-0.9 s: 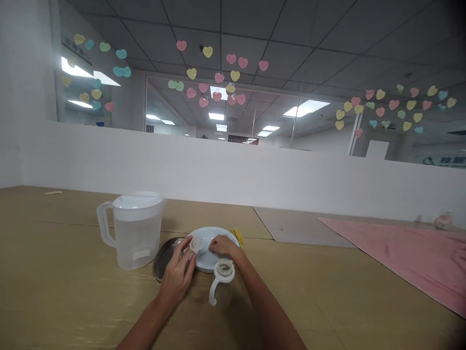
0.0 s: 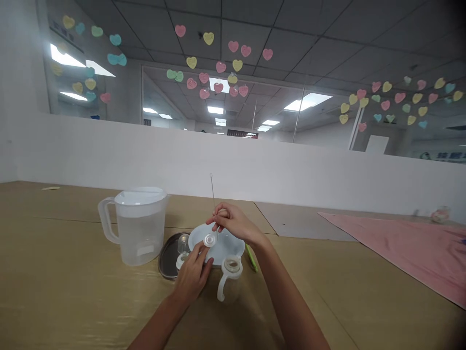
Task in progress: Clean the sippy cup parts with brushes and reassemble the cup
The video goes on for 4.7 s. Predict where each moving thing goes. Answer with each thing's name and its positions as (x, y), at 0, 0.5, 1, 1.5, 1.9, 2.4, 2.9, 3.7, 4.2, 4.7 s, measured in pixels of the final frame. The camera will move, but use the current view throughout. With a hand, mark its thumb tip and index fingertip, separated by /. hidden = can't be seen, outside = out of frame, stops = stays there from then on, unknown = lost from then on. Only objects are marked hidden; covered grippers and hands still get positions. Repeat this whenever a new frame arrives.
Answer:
thin wire straw brush: (213, 202) (222, 206) (216, 212) (211, 223) (208, 230) (211, 233) hidden hidden hidden (213, 234)
left hand: (210, 256)/(213, 242) (209, 256)/(212, 240) (210, 256)/(211, 240) (211, 258)/(210, 240) (211, 259)/(215, 244) (215, 264)/(215, 251) (216, 266)/(215, 253) (217, 267)/(216, 252) (214, 263)/(215, 246) (216, 262)/(216, 244)
right hand: (213, 218)/(215, 215) (213, 219)/(213, 216) (211, 225)/(206, 226) (210, 230)/(203, 235) (203, 214)/(206, 235) (209, 215)/(211, 237) (202, 224)/(205, 241) (201, 236)/(203, 233) (206, 233)/(212, 238) (210, 221)/(216, 230)

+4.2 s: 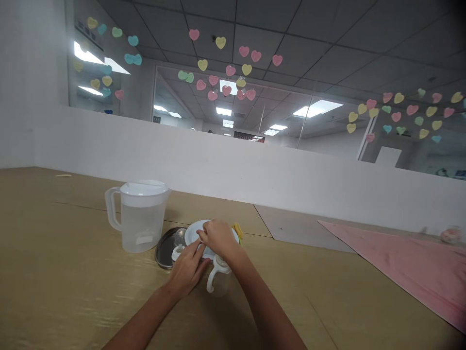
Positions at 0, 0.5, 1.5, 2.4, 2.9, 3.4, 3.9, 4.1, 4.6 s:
thin wire straw brush: hidden (208, 231) (210, 229) (203, 229) (200, 228) hidden (221, 227) (220, 228) (215, 229)
right hand: (201, 230)/(207, 235) (205, 218)/(210, 227) (211, 213)/(217, 227) (216, 208)/(224, 226) (217, 208)/(225, 226) (222, 207)/(230, 227) (225, 203)/(233, 220) (223, 204)/(230, 220) (221, 204)/(229, 222)

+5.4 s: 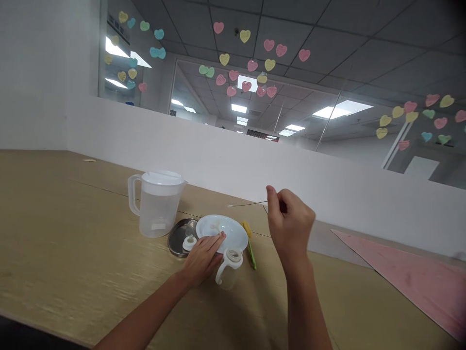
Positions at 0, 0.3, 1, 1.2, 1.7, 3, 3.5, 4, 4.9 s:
thin wire straw brush: (254, 203) (234, 226) (223, 234) stops
clear straw with round valve disc and weighted tip: (217, 228) (217, 228) (223, 217) (227, 212) (231, 211) (223, 243) (220, 233) (234, 208) (233, 227)
left hand: (221, 254)/(227, 235) (221, 255)/(227, 237) (220, 255)/(226, 238) (221, 255)/(226, 237) (221, 256)/(223, 232) (217, 248)/(218, 250) (216, 249)/(218, 251) (204, 235)/(206, 236) (202, 234)/(203, 234)
right hand: (271, 190)/(277, 215) (245, 217)/(246, 224) (225, 223)/(223, 229) (228, 218)/(224, 223) (231, 217)/(228, 223) (230, 247)/(226, 245) (224, 243)/(220, 243) (228, 218)/(226, 219) (235, 242)/(235, 236)

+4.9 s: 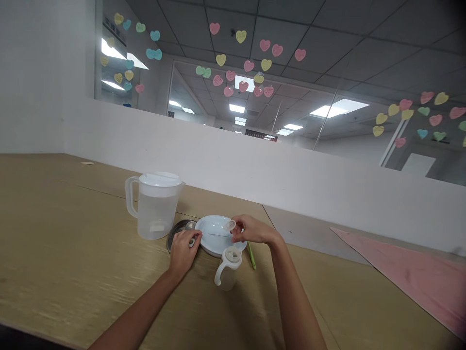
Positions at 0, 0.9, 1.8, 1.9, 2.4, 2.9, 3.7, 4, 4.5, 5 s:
clear straw with round valve disc and weighted tip: (231, 227) (230, 231) (231, 255) (231, 255) (231, 255) (231, 255) (231, 255) (231, 255) (231, 255) hidden
white collar ring with clear silicone spout: (191, 241) (188, 235) (191, 230) (193, 228) (212, 237) (210, 233) (212, 230) (209, 232) (209, 234) (202, 235)
left hand: (200, 235)/(202, 235) (190, 233)/(192, 231) (187, 227)/(186, 222) (187, 228)/(187, 222) (200, 241)/(205, 237) (202, 239)/(203, 232) (200, 238)/(206, 237) (203, 237)/(204, 234) (203, 238)/(204, 230) (200, 235)/(202, 233)
right hand: (234, 242)/(234, 236) (236, 244)/(234, 239) (240, 243)/(235, 240) (238, 237)/(233, 236) (213, 226)/(206, 225) (206, 248)/(205, 228) (204, 247)/(207, 226) (204, 242)/(203, 227) (209, 233)/(203, 231) (205, 233)/(200, 232)

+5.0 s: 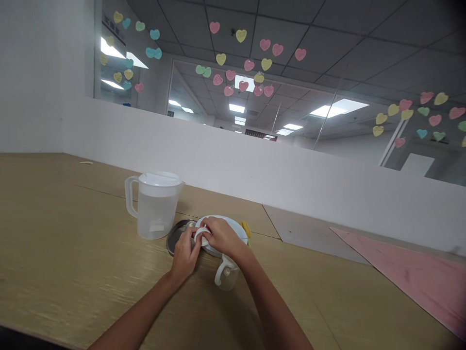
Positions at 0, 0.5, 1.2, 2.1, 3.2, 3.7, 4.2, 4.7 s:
left hand: (200, 235)/(202, 233) (197, 231)/(200, 227) (196, 232)/(197, 233) (197, 232)/(197, 232) (200, 232)/(197, 230) (193, 229)/(196, 226) (193, 231)/(193, 232) (194, 229)/(197, 223)
right hand: (206, 233)/(200, 232) (201, 229)/(196, 228) (201, 232)/(199, 232) (200, 233)/(199, 230) (205, 231)/(203, 231) (199, 227)/(193, 226) (198, 231)/(191, 232) (200, 226)/(192, 225)

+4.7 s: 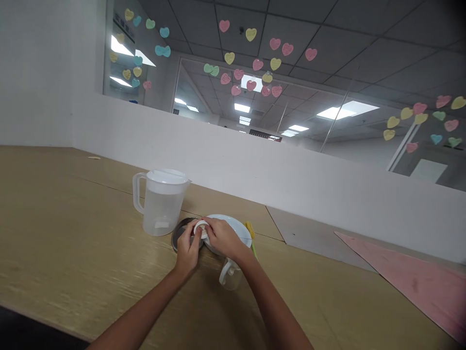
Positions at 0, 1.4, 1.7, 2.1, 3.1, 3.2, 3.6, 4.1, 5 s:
left hand: (200, 228)/(203, 222) (202, 233)/(201, 232) (201, 231)/(201, 232) (203, 230)/(202, 226) (202, 231)/(200, 228) (203, 231)/(202, 227) (202, 231)/(203, 229) (202, 230)/(202, 229) (200, 228)/(195, 214)
right hand: (207, 225)/(199, 224) (209, 231)/(201, 235) (208, 230)/(201, 234) (211, 231)/(198, 226) (208, 231)/(199, 228) (209, 231)/(199, 228) (207, 231)/(204, 228) (206, 230)/(203, 229) (206, 222)/(202, 212)

